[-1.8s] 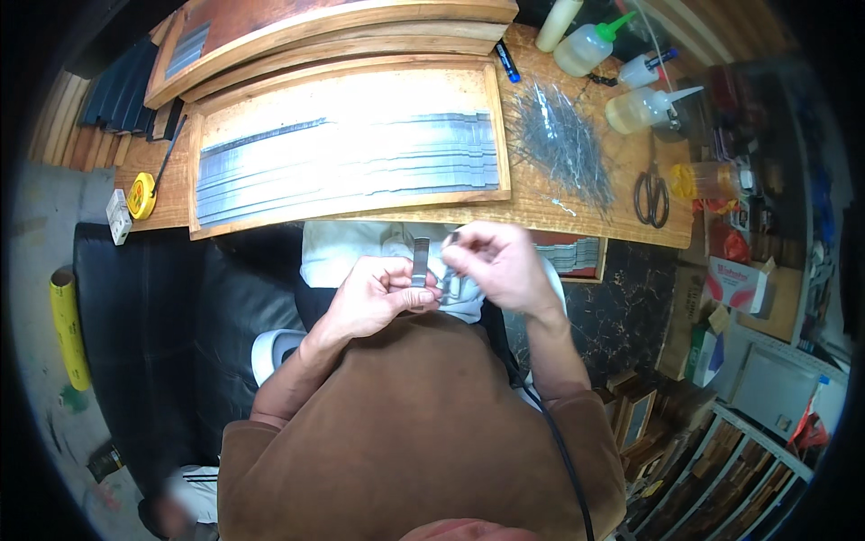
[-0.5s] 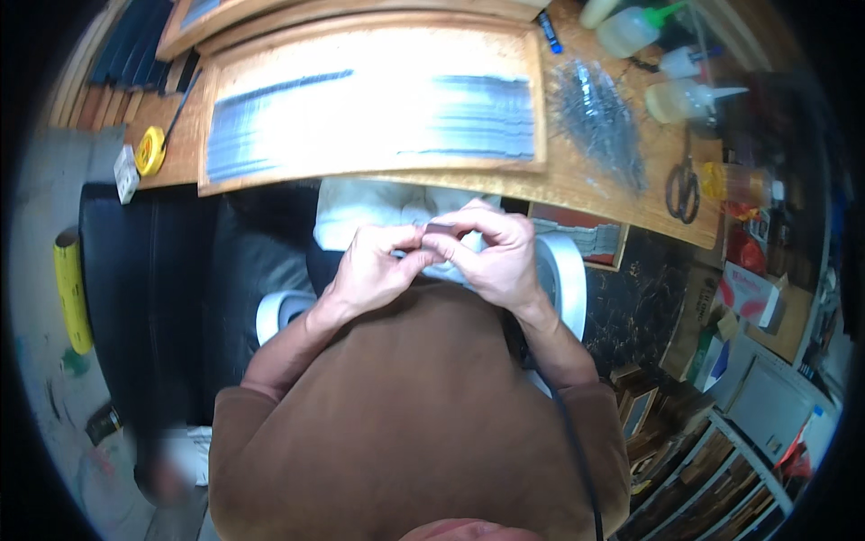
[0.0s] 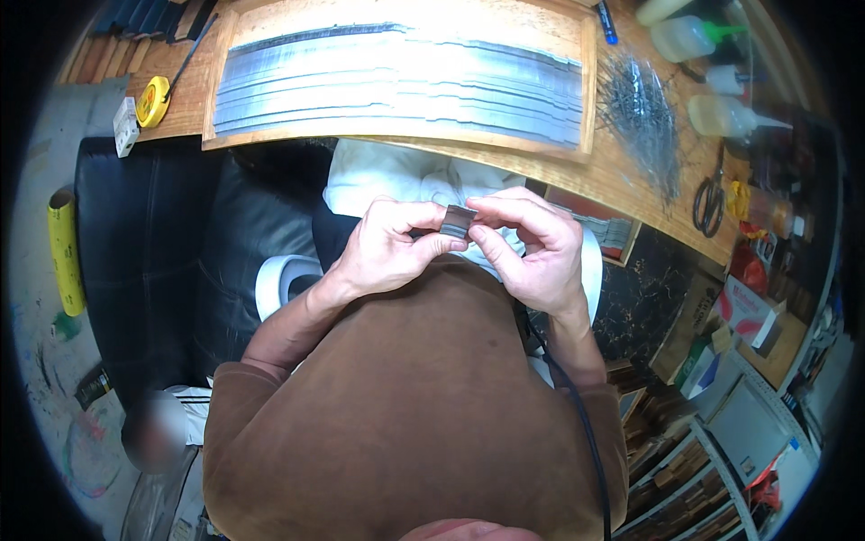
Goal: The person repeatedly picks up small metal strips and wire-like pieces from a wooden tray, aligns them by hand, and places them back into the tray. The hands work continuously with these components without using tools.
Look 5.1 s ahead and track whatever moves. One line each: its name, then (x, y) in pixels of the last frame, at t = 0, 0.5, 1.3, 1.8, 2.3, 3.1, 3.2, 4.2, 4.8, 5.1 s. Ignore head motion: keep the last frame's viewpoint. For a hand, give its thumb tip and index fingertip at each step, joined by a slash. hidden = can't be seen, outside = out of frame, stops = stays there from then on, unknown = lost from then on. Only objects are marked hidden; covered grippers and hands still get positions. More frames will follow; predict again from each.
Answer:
bundle of thin metal strips: (457, 223) (462, 224) (462, 226) (461, 228) (462, 225) (460, 208) (459, 208) (472, 208) stops
left hand: (461, 245)/(470, 225) (464, 246)/(472, 228) (466, 247)/(470, 232) (467, 249)/(473, 232) (469, 244)/(474, 229) (467, 237)/(469, 230) (468, 236)/(470, 230) (469, 237)/(468, 234) (476, 225)/(478, 222) (477, 225)/(479, 221)
right hand: (479, 228)/(473, 204) (473, 229)/(474, 211) (476, 227)/(481, 216) (475, 230)/(480, 222) (481, 227)/(488, 221) (471, 205)/(473, 202) (470, 205)/(472, 201) (475, 195)/(470, 188) (475, 186)/(469, 186) (476, 183)/(472, 191)

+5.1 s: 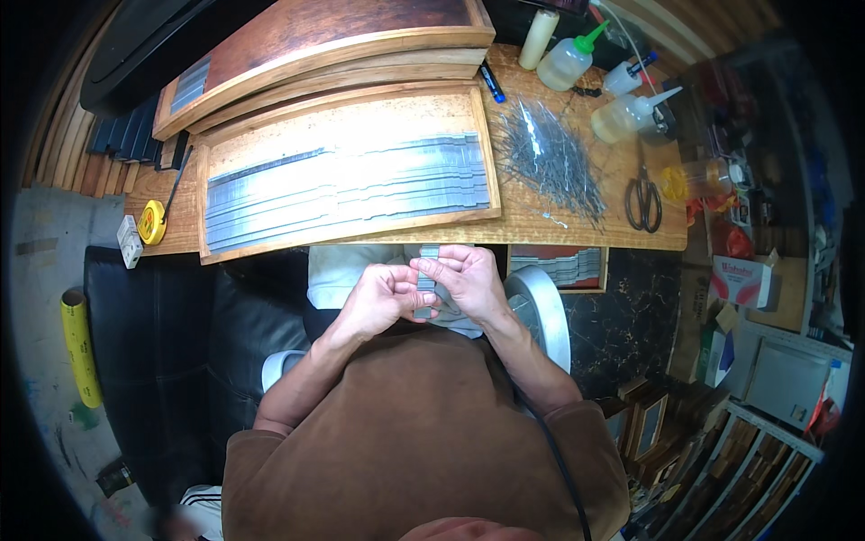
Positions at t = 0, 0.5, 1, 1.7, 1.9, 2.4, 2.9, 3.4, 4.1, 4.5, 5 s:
right hand: (421, 259)/(420, 267) (422, 261)/(425, 272) (415, 269)/(418, 270) (422, 260)/(416, 265) (421, 261)/(415, 267) (422, 262)/(418, 253) (423, 261)/(419, 257) (422, 259)/(425, 275) (417, 275)/(414, 265) stops

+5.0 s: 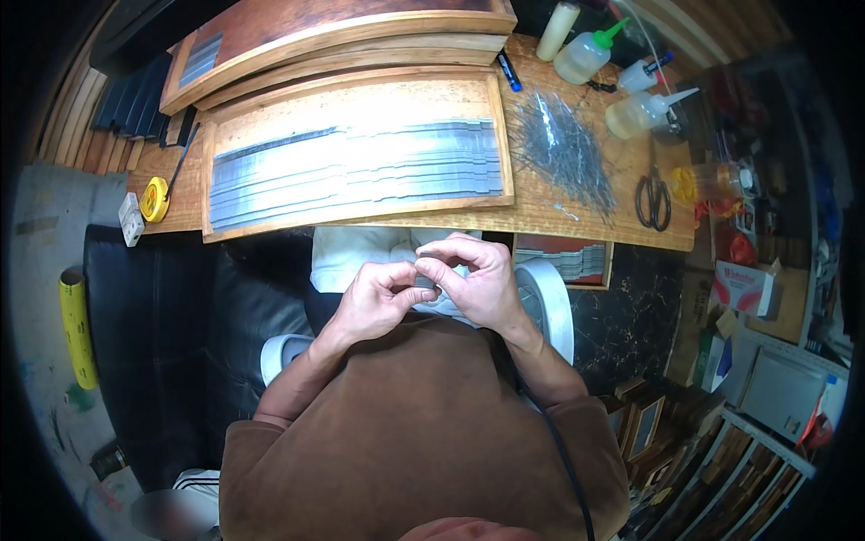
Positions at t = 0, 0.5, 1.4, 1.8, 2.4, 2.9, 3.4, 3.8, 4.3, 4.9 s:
right hand: (421, 264)/(421, 252) (437, 281)/(424, 260) unknown

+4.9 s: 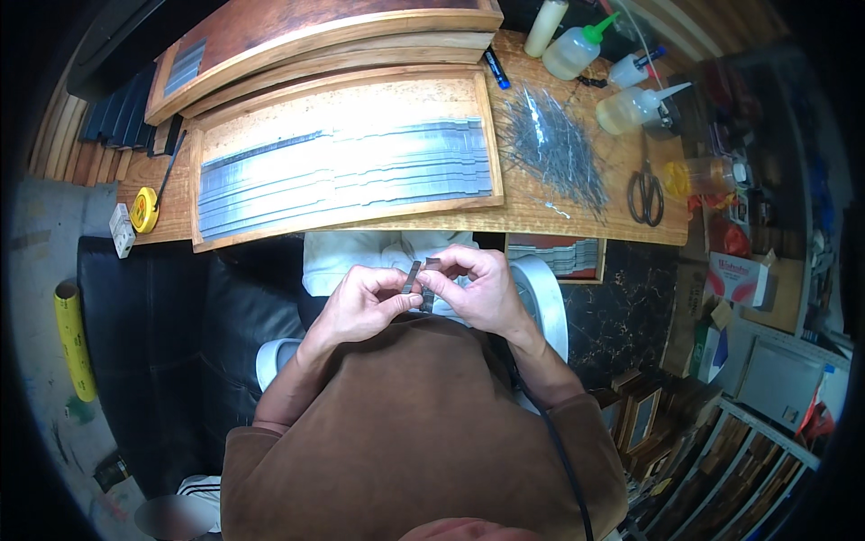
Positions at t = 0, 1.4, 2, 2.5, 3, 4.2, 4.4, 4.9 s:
bundle of thin metal strips: (422, 280) (425, 274) (425, 275) (423, 273) (420, 272) (403, 255) (403, 254) (496, 192)
left hand: (417, 299)/(420, 294) (419, 288)/(421, 284) (418, 288)/(419, 288) (418, 287)/(415, 288) (415, 284)/(413, 287) (416, 268)/(419, 272) (415, 267)/(421, 270) (503, 209)/(495, 215)
right hand: (424, 276)/(424, 270) (429, 264)/(428, 257) (429, 265)/(429, 262) (425, 266)/(426, 260) (428, 263)/(428, 254) (500, 213)/(501, 222) (558, 186)/(555, 190) (511, 252)/(512, 247)

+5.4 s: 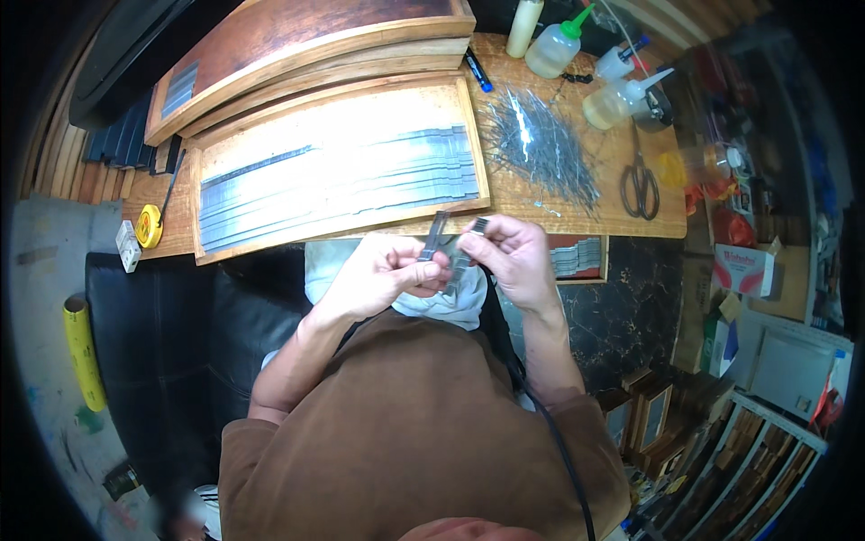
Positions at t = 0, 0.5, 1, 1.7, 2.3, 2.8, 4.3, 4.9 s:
bundle of thin metal strips: (435, 243) (423, 260) (423, 273) (420, 274) (422, 273) (420, 274) (402, 230) (405, 278)
left hand: (437, 264)/(445, 262) (428, 285)/(433, 275) (431, 294)/(428, 295) (429, 285)/(431, 280) (428, 287)/(433, 279) (427, 287)/(431, 279) (412, 233)/(419, 224) (412, 269)/(419, 272)
right hand: (465, 238)/(465, 239) (423, 255)/(427, 255) (418, 266)/(420, 251) (413, 252)/(409, 253) (412, 253)/(412, 253) (411, 252)/(408, 249) (405, 233)/(401, 218) (406, 253)/(402, 263)

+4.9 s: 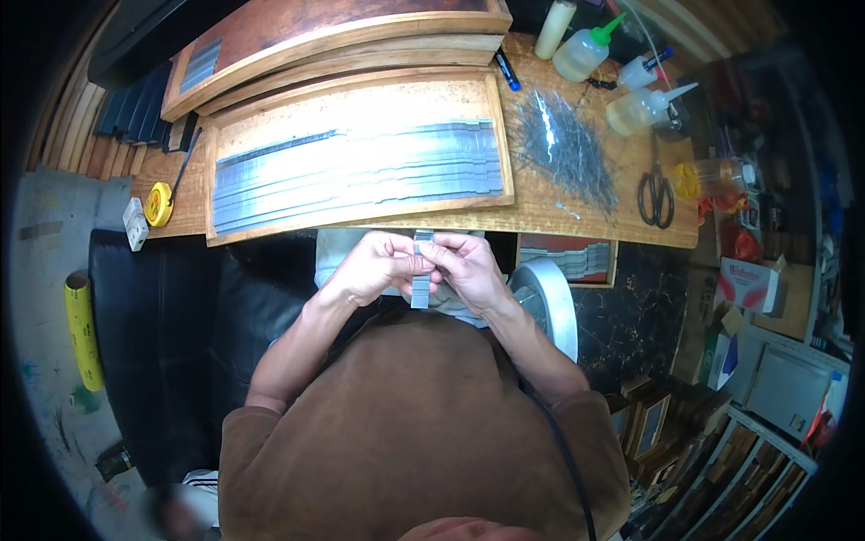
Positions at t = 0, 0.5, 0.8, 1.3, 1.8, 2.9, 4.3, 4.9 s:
bundle of thin metal strips: (422, 270) (420, 268) (414, 275) (394, 281) (394, 282) (393, 285) (413, 269) (397, 272)
left hand: (430, 262)/(436, 266) (426, 277)/(430, 276) (422, 278)/(426, 274) (404, 283)/(406, 283) (406, 290)/(407, 284) (404, 305)/(411, 293) (421, 285)/(427, 276) (408, 287)/(417, 274)
right hand: (425, 246)/(420, 255) (415, 269)/(414, 260) (407, 272)/(407, 263) (395, 287)/(393, 272) (394, 289)/(390, 275) (396, 276)/(386, 258) (409, 246)/(408, 256) (400, 271)/(395, 259)

